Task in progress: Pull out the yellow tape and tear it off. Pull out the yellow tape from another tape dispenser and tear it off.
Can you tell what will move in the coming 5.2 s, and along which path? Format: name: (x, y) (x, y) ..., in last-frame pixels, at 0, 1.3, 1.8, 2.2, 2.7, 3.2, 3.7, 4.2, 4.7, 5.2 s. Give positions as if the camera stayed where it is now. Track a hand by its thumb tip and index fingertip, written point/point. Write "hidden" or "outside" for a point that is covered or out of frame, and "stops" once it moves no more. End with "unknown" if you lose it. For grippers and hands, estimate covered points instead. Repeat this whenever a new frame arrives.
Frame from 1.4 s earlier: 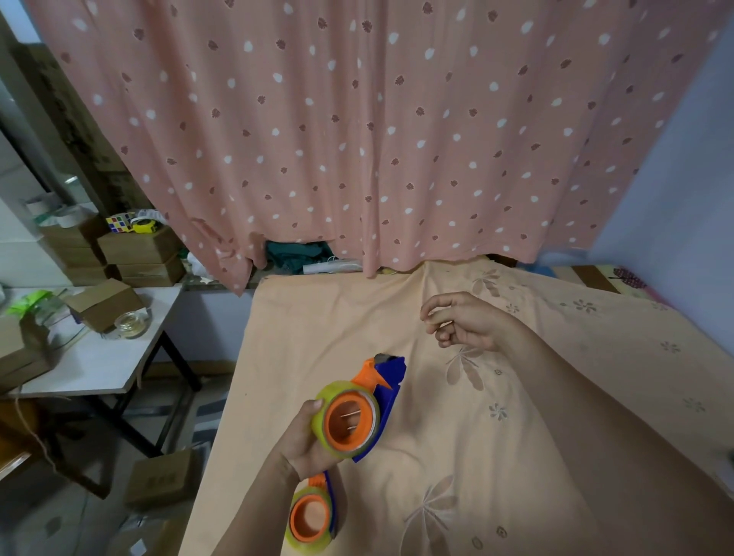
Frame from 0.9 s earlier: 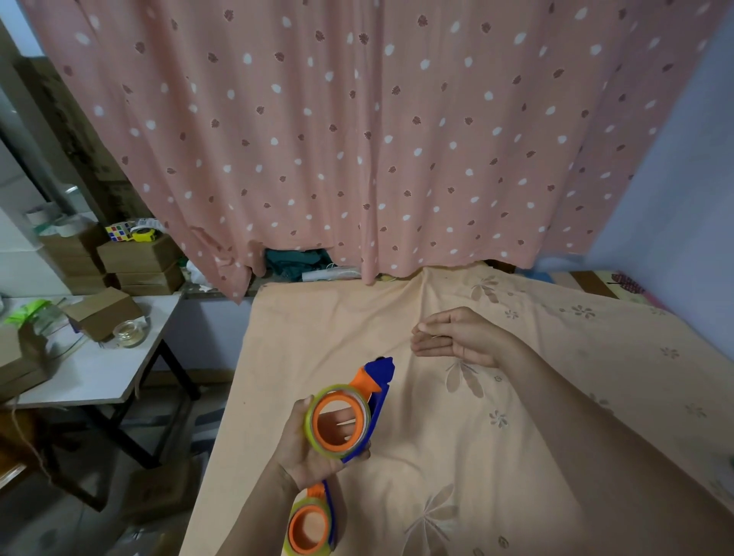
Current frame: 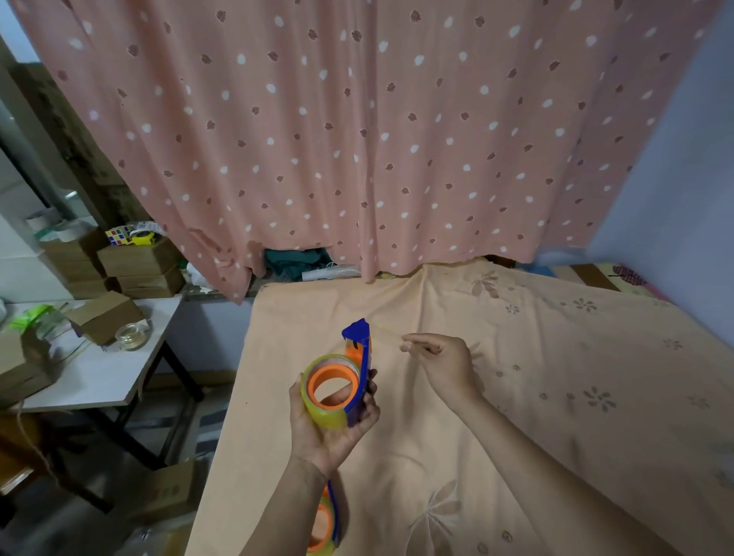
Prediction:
orange and blue dispenser with yellow tape: (339, 381) (393, 450) (429, 495) (428, 498) (428, 502) (422, 491) (430, 499) stops
orange and blue dispenser with yellow tape: (325, 522) (325, 522) (325, 522) (325, 522) (325, 522) (325, 522) (315, 514) (317, 488) (329, 439) (338, 435)
left hand: (317, 368)/(370, 373) (392, 423)/(406, 436) (430, 467)/(421, 495) unknown
right hand: (406, 345)/(403, 337) (396, 440)/(395, 452) (443, 493)/(430, 495) unknown

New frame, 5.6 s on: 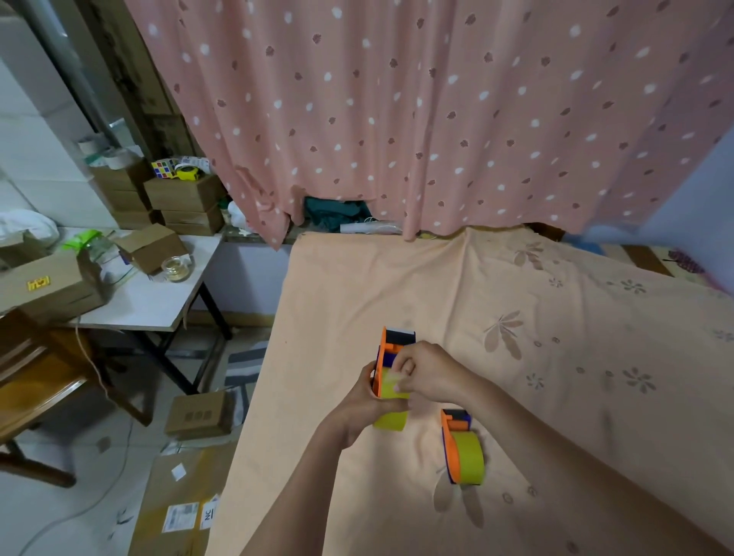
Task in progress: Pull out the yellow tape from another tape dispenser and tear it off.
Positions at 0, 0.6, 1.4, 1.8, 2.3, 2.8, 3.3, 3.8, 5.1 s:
orange and blue dispenser with yellow tape: (393, 382) (401, 389) (411, 391) (416, 397) (420, 397) (407, 400) (398, 395) (375, 384) (369, 355)
left hand: (414, 408)/(391, 364) (420, 396)/(394, 372) (424, 397)/(403, 371) (428, 416)/(410, 373) (424, 423)/(420, 379) (407, 419)/(415, 388) (388, 405)/(404, 401) (355, 365)/(397, 387) (353, 341)/(388, 345)
right hand: (396, 388)/(394, 377) (405, 370)/(409, 369) (441, 330)/(444, 332) (424, 322)/(429, 322) (417, 315)/(420, 314) (436, 317)/(440, 317) (443, 318)/(449, 317) (444, 320)/(435, 319) (402, 341)/(395, 353)

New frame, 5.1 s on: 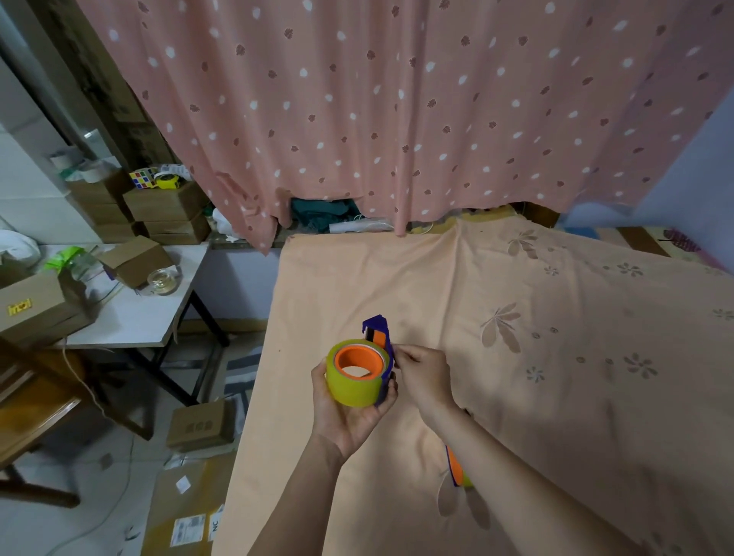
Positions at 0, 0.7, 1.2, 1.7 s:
orange and blue dispenser with yellow tape: (361, 365) (390, 430) (398, 441) (400, 444)
left hand: (343, 352)/(380, 352) (395, 419)/(406, 436) (404, 432)/(402, 441) (410, 439)/(401, 439)
right hand: (394, 347)/(388, 360) (391, 415)/(393, 407) (405, 439)/(402, 439) (406, 426)/(415, 440)

